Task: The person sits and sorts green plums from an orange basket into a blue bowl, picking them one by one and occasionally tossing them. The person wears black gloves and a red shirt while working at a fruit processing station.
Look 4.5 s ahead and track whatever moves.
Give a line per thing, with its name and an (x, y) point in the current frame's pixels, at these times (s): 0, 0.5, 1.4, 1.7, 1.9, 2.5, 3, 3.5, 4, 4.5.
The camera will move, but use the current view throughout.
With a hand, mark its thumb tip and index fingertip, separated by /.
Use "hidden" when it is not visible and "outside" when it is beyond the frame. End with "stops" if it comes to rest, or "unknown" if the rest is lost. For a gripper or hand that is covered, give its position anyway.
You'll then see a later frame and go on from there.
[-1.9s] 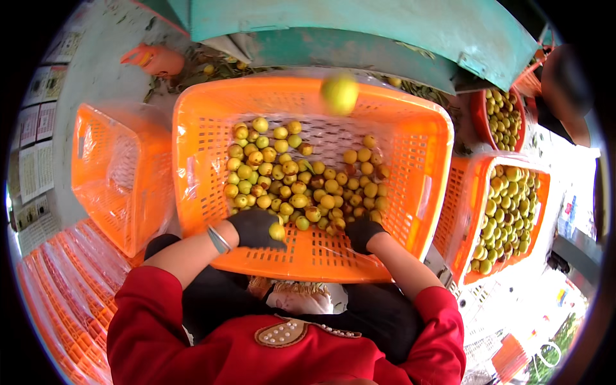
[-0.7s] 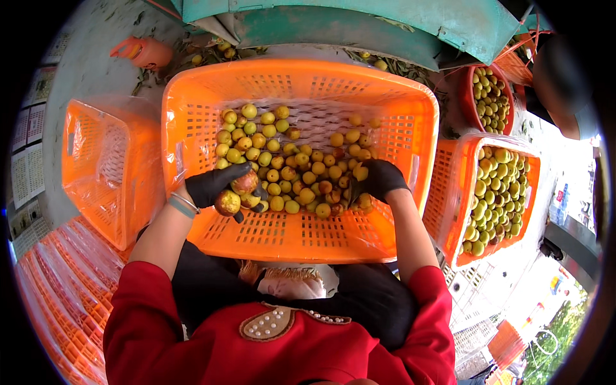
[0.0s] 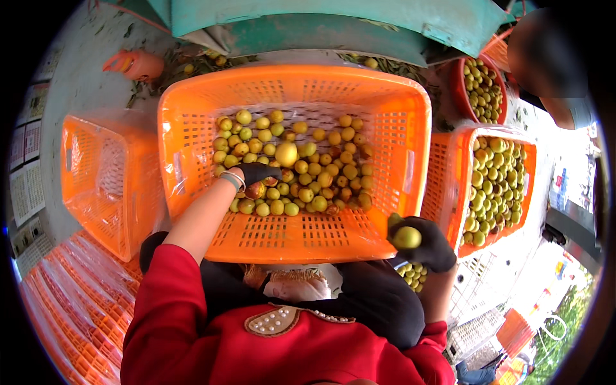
handful of red-blotched plums: (258, 188) (257, 214) (443, 310) (437, 318) hidden hidden hidden hidden hidden hidden
handful of green plums: (404, 234) (428, 255) (460, 332) (416, 295) hidden hidden hidden hidden hidden hidden
left hand: (281, 176)/(275, 180) (277, 200)/(286, 207) (470, 299)/(454, 303) (439, 309)/(437, 295) (448, 304)/(448, 291) (426, 171)/(431, 151) (419, 165)/(424, 152) (415, 161)/(411, 154) (320, 199)/(314, 188) (254, 204)/(219, 178)
right hand: (398, 256)/(395, 234) (426, 251)/(424, 239) (469, 337)/(473, 322) (422, 298)/(420, 289) (441, 277)/(441, 269) (423, 169)/(422, 155) (413, 170)/(419, 156) (403, 169)/(406, 155) (386, 172)/(386, 161) (339, 217)/(351, 180)

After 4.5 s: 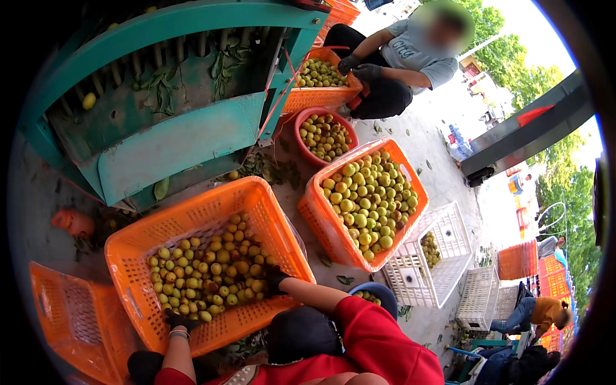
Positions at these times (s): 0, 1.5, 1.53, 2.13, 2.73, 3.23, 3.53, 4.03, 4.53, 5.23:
handful of yellow-green plums: hidden (206, 299) (207, 298) (181, 289) (194, 304) (205, 315) (211, 322) (199, 330) (200, 325) (190, 299)
left hand: (202, 320)/(166, 309) (193, 285)/(213, 292) (195, 286)/(212, 289) (178, 279)/(181, 281) (229, 284)/(221, 281) (209, 267)/(209, 255) (211, 326)/(209, 314) (209, 340)/(196, 338) (208, 334)/(208, 332) (196, 308)/(190, 298)
right hand: (269, 299)/(263, 267) (255, 263)/(254, 262) (254, 265)/(253, 264) (262, 271)/(262, 269) (264, 300)/(264, 294) (262, 287)/(266, 287) (255, 263)/(253, 256) (272, 284)/(277, 281) (252, 276)/(242, 273) (267, 296)/(272, 285)

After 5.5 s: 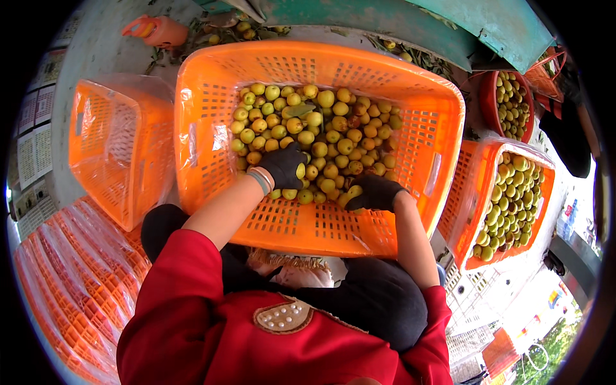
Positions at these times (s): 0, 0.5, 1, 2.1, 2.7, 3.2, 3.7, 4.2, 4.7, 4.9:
handful of yellow-green plums: (300, 171) (286, 200) (301, 209) (410, 248) (417, 263) hidden hidden hidden hidden hidden
handful of green plums: (351, 194) (373, 201) (385, 222) (408, 257) hidden hidden hidden hidden hidden hidden
left hand: (299, 186)/(301, 165) (294, 175)/(317, 186) (316, 195)/(322, 194) (422, 231)/(430, 232) (414, 260)/(425, 254) (338, 196)/(337, 190) (277, 213)/(278, 202) (323, 208)/(332, 194) (293, 177)/(294, 169) (321, 181)/(324, 164)
right hand: (349, 211)/(351, 193) (363, 211)/(348, 198) (377, 238)/(367, 221) (399, 252)/(404, 247) (411, 259)/(404, 250) (406, 234)/(415, 233) (387, 277)/(401, 272) (389, 197)/(386, 186) (349, 203)/(349, 193) (364, 200)/(368, 199)

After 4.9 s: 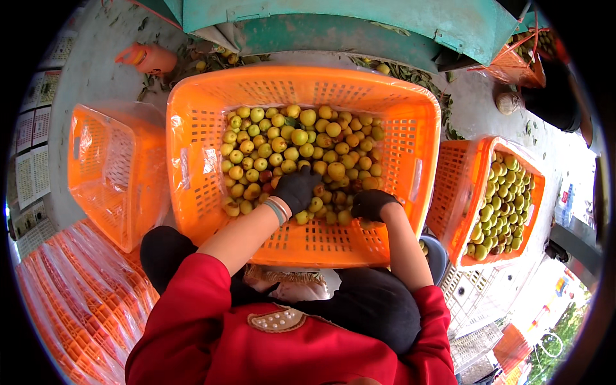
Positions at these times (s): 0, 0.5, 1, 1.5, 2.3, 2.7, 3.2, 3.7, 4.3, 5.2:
green plum with a dark blemish: hidden (275, 212) (288, 210) (290, 221) hidden hidden hidden hidden hidden hidden
handful of green plums: hidden (338, 205) (343, 215) (464, 251) hidden hidden hidden hidden hidden hidden
handful of yellow-green plums: hidden hidden hidden hidden (334, 236) (263, 234) (288, 211) (232, 231) (250, 205) (385, 251)
handful of green plums: hidden hidden hidden hidden hidden hidden (349, 217) (321, 221) (346, 208) (448, 279)
left hand: (310, 197)/(312, 180) (282, 222)/(286, 186) (296, 223)/(299, 183) (295, 235)/(304, 213) (337, 241)/(330, 229) (275, 245)/(261, 235) (286, 218)/(277, 208) (252, 224)/(247, 234) (257, 192)/(268, 211) (403, 236)/(407, 250)
right hand: (353, 212)/(357, 211) (341, 211)/(333, 199) (330, 222)/(319, 209) (473, 252)/(466, 231) (359, 183)/(360, 176) (333, 206)/(324, 186) (354, 224)/(351, 212) (329, 230)/(314, 214) (342, 216)/(341, 197) (466, 273)/(454, 262)

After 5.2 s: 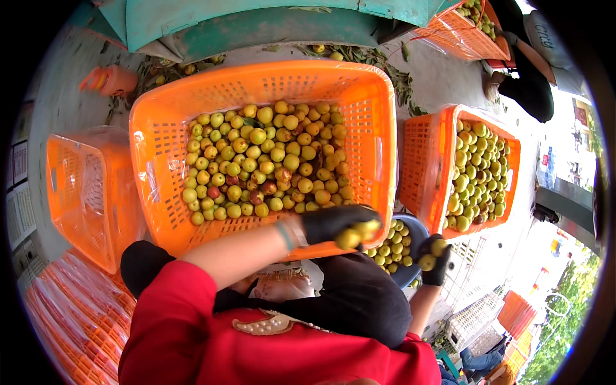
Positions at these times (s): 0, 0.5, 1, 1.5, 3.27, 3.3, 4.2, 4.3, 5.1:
pair of yellow-green plums: hidden hidden hidden hidden hidden hidden (240, 228) (238, 216) (262, 204)
left hand: (371, 215)/(379, 230) (328, 165)/(325, 162) (302, 226)/(300, 223) (248, 269)/(244, 267) (253, 228)/(260, 208) (253, 230)/(261, 212) (250, 209)/(254, 215) (236, 193)/(250, 199) (262, 211)/(257, 189)
right hand: (450, 244)/(436, 236) (411, 232)/(409, 236) (363, 193)/(364, 192) (320, 210)/(325, 206) (292, 186)/(285, 182) (290, 191)/(283, 187) (309, 159)/(306, 148) (296, 163)/(287, 147) (286, 188)/(275, 195)

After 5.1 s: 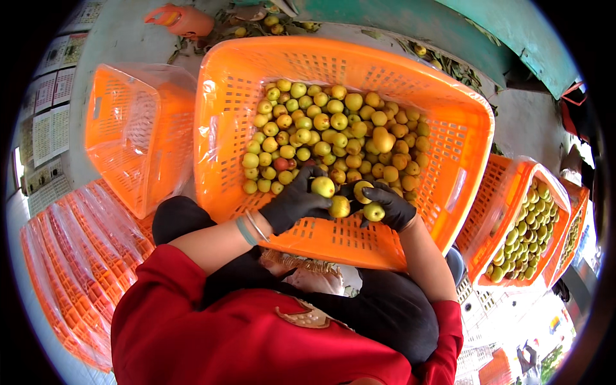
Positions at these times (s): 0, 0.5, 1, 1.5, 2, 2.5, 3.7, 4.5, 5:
handful of green plums: (369, 201) (385, 197) (422, 174) (409, 178) (398, 176) (374, 226) hidden hidden hidden
handful of yellow-green plums: hidden hidden hidden (292, 189) (312, 199) (342, 216) (265, 190) (284, 165) (290, 173)
left hand: (329, 204)/(328, 178) (316, 220)/(309, 223) (275, 150)/(271, 147) (293, 194)/(288, 185) (282, 163)/(281, 153) (353, 219)/(362, 194) (291, 180)/(289, 183) (295, 175)/(293, 156) (295, 192)/(299, 171)
right hand: (363, 190)/(345, 190) (375, 199)/(364, 187) (429, 152)/(425, 143) (415, 152)/(405, 145) (387, 169)/(386, 160) (357, 215)/(344, 200) (363, 191)/(355, 170) (357, 245)/(364, 229) (367, 249)/(371, 232)

